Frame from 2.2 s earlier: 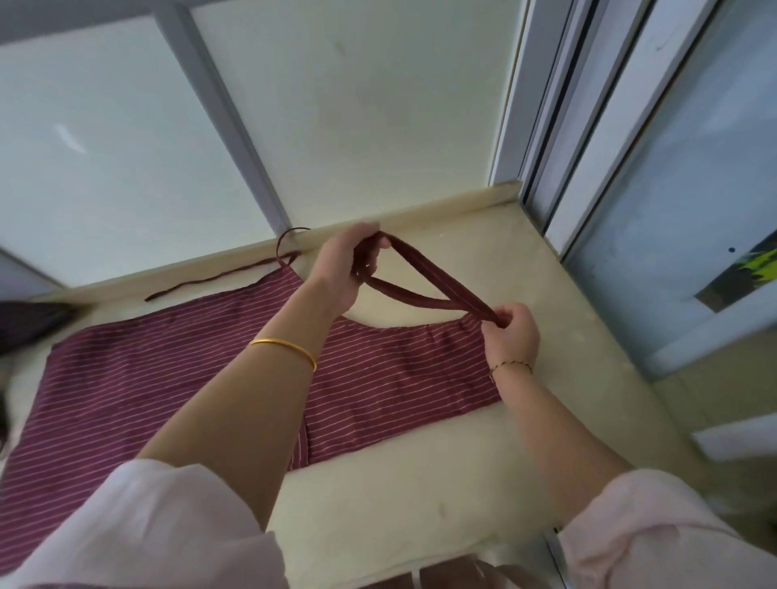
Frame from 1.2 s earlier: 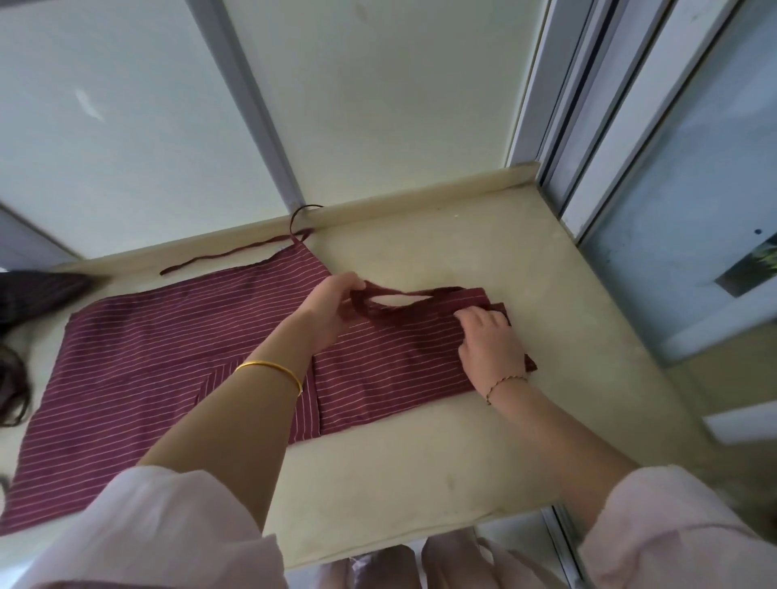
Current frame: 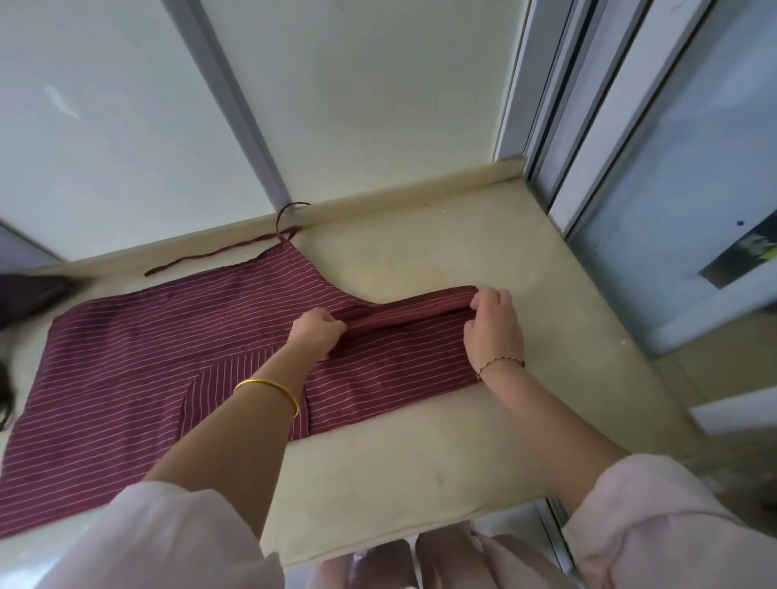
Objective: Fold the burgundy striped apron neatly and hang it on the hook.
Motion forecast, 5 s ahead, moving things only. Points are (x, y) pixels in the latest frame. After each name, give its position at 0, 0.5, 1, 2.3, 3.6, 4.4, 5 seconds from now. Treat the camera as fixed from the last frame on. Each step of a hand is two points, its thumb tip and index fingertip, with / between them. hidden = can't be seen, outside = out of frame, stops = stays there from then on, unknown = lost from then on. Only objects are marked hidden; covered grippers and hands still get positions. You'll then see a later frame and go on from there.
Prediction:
burgundy striped apron: (225, 358) (225, 359) (223, 356) (233, 363) (241, 406) (235, 421) (257, 400)
left hand: (342, 323)/(340, 330) (342, 323)/(346, 328) (325, 314)/(326, 320) (176, 313)/(187, 287) (31, 462)/(52, 448) (211, 463)/(238, 429) (69, 487)/(67, 467)
right hand: (481, 315)/(477, 302) (425, 308)/(429, 303) (438, 305)/(457, 303) (270, 265)/(261, 253) (315, 386)/(323, 382) outside/(390, 578) (196, 456)/(204, 420)

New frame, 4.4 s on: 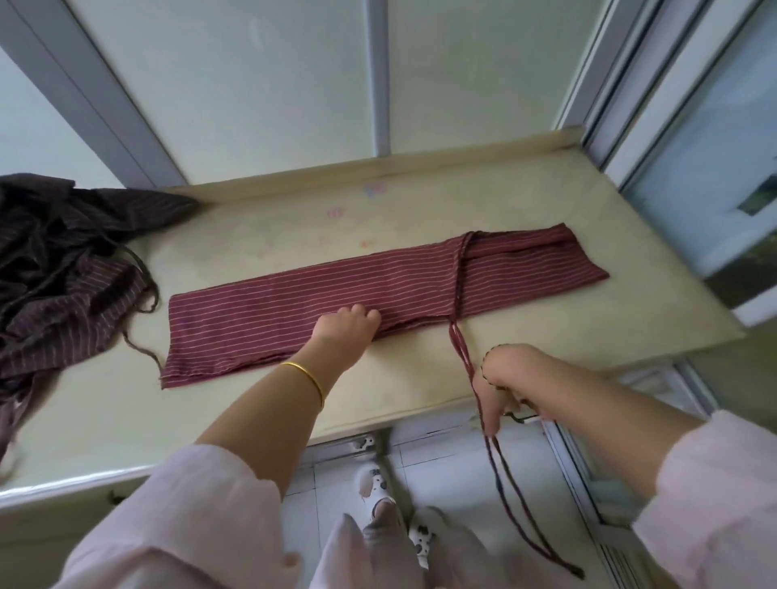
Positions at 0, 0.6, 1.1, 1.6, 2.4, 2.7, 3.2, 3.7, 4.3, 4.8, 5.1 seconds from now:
burgundy striped apron: (382, 291) (389, 286) (386, 287) (426, 274) (484, 278) (416, 297) (418, 298) (421, 301) (385, 287) stops
left hand: (351, 334)/(368, 312) (228, 349)/(218, 339) (203, 337)/(161, 326) (307, 235)/(295, 235) (422, 260)/(407, 255) (362, 339)/(343, 345) (386, 267)/(378, 271) (389, 267)/(371, 261) (333, 265)/(329, 273) (330, 264)/(323, 260) (332, 265)/(326, 261)
right hand: (492, 432)/(516, 408) (344, 323)/(344, 300) (345, 337)/(341, 277) (345, 337)/(347, 272) (527, 270)/(528, 286) (440, 253)/(444, 259) (473, 244)/(477, 258) (468, 249)/(485, 253) (402, 231)/(408, 226) (407, 246)/(415, 243) (410, 245)/(421, 246)

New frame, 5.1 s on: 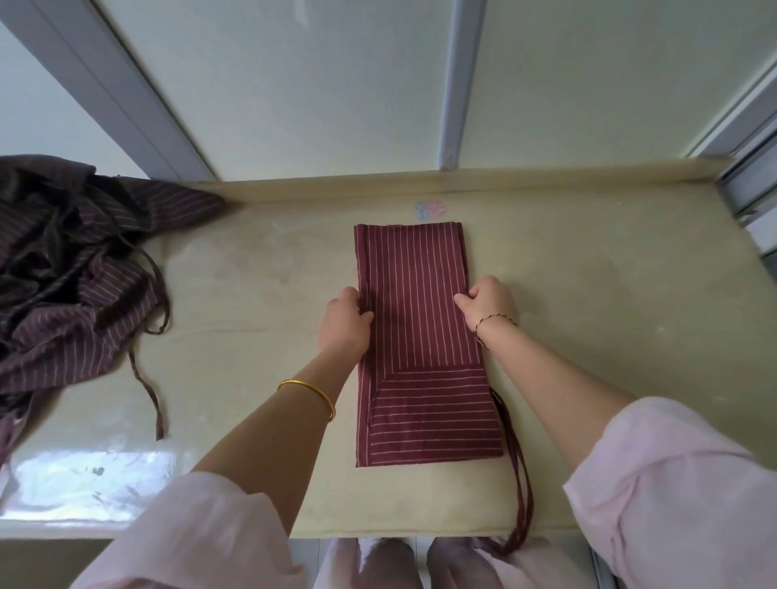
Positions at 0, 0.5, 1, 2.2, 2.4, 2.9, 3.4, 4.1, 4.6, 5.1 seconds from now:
burgundy striped apron: (422, 344) (422, 342) (422, 346) (405, 317) (406, 319) (416, 321) (424, 322) (414, 333) (420, 297) (422, 284)
left hand: (364, 307)/(358, 299) (366, 341)/(372, 338) (366, 450)/(376, 424) (369, 302)/(363, 308) (367, 310)/(354, 299) (389, 300)/(375, 268) (433, 322)/(421, 279) (392, 298)/(378, 267) (394, 263)/(394, 241) (395, 308)/(400, 302)
right hand: (462, 292)/(476, 303) (465, 329)/(449, 319) (478, 335)/(451, 333) (437, 305)/(439, 303) (447, 319)/(449, 303) (450, 326)/(462, 290) (550, 268)/(535, 262) (427, 293)/(442, 262) (436, 248)/(439, 236) (452, 319)/(456, 307)

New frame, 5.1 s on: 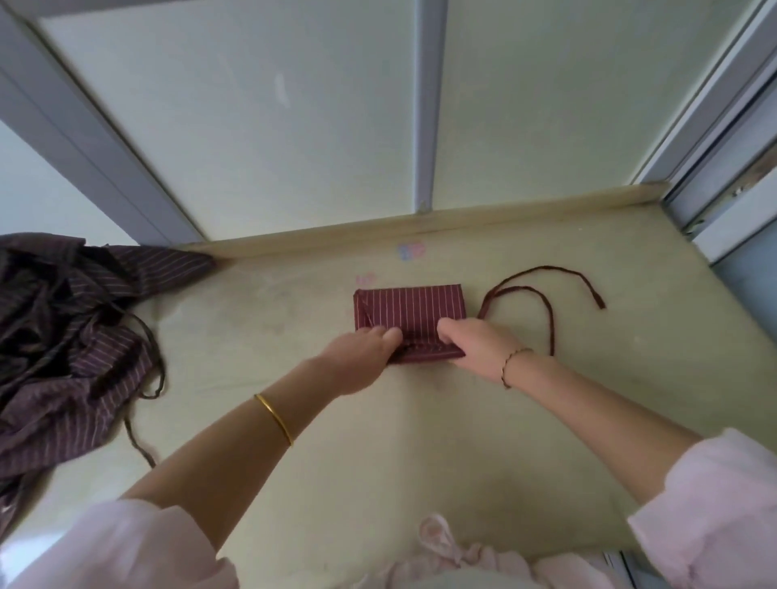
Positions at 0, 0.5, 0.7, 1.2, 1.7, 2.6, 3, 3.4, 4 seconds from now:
burgundy striped apron: (413, 322) (421, 370) (414, 368) (428, 373) (427, 393) (457, 363) (483, 343) (481, 353) (488, 328)
left hand: (389, 347)/(393, 340) (381, 362)/(376, 364) (373, 361)/(366, 366) (420, 345)/(420, 323) (424, 351)/(423, 352) (451, 334)/(478, 325) (475, 314)/(497, 296) (478, 324)/(502, 310) (477, 306)/(491, 291)
right hand: (445, 352)/(447, 341) (442, 343)/(449, 338) (438, 341)/(448, 331) (469, 337)/(474, 320) (503, 372)/(485, 363) (503, 244)/(488, 249) (462, 312)/(464, 325) (509, 268)/(505, 263) (467, 312)/(470, 323)

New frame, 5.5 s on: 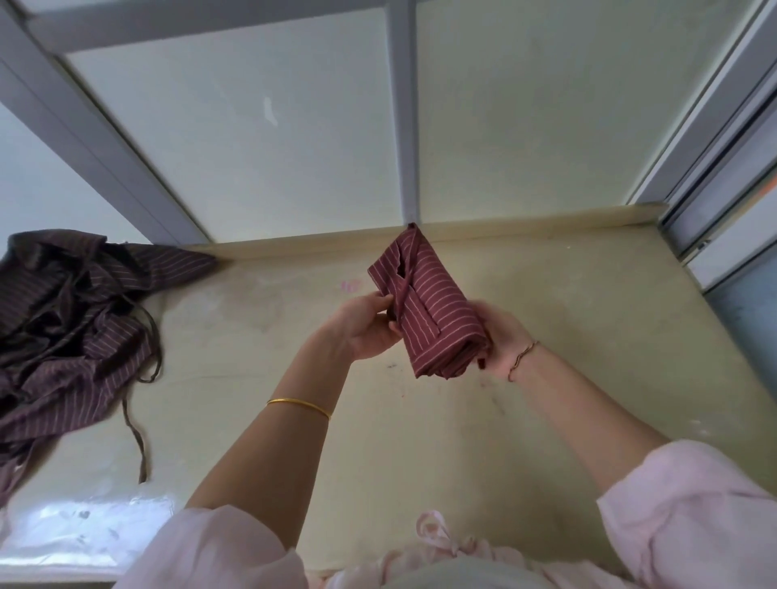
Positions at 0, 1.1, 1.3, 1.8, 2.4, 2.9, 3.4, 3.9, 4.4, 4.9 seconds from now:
burgundy striped apron: (430, 306) (424, 384) (424, 393) (432, 401) (423, 394) (425, 380) (418, 381) (413, 383) stops
left hand: (394, 302)/(407, 293) (406, 360)/(427, 360) (405, 389)/(432, 372) (423, 381)/(426, 385) (404, 361)/(409, 375) (400, 375)/(409, 366) (402, 373)/(397, 374) (393, 383)/(391, 389) (358, 381)/(367, 408) (386, 351)/(396, 368)
right hand: (453, 296)/(451, 317) (424, 391)/(429, 384) (426, 379)/(432, 387) (436, 336)/(426, 359) (422, 375)/(416, 366) (424, 365)/(423, 374) (410, 364)/(410, 368) (407, 365)/(406, 369) (406, 370)/(413, 375) (421, 363)/(433, 369)

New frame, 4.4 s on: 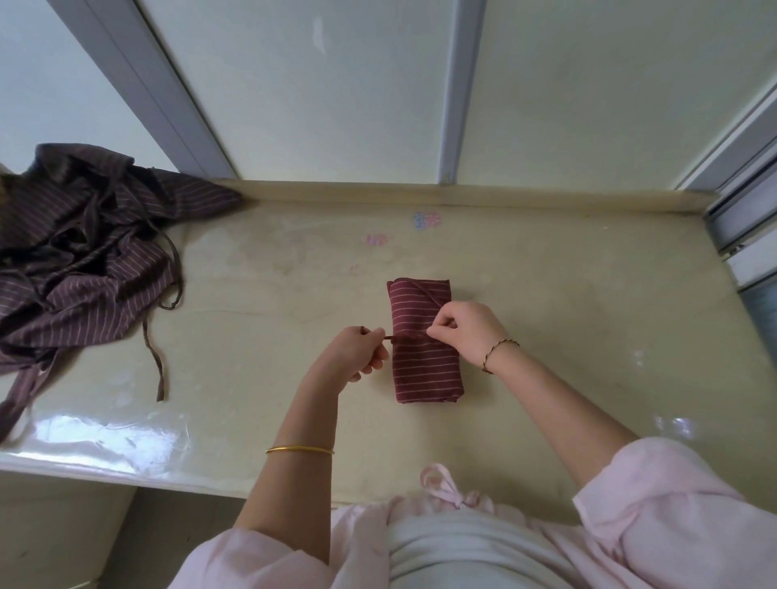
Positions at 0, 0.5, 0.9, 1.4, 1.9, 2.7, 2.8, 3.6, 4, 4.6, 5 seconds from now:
burgundy striped apron: (424, 341) (430, 339) (429, 342) (421, 343) (425, 337) (429, 333) (425, 335) (461, 168) outside hidden outside
left hand: (379, 332)/(385, 358) (412, 304)/(420, 322) (432, 322)/(428, 330) (413, 313)/(411, 331) (404, 324)/(405, 293) (399, 317)/(399, 320) (399, 319)/(396, 321) (443, 157)/(447, 161) outside unknown
right hand: (428, 326)/(433, 332) (442, 322)/(453, 330) (439, 289)/(431, 311) (417, 335)/(424, 324) (427, 321)/(422, 320) (452, 319)/(453, 308) (450, 319)/(451, 313) (504, 136)/(433, 157) outside unknown

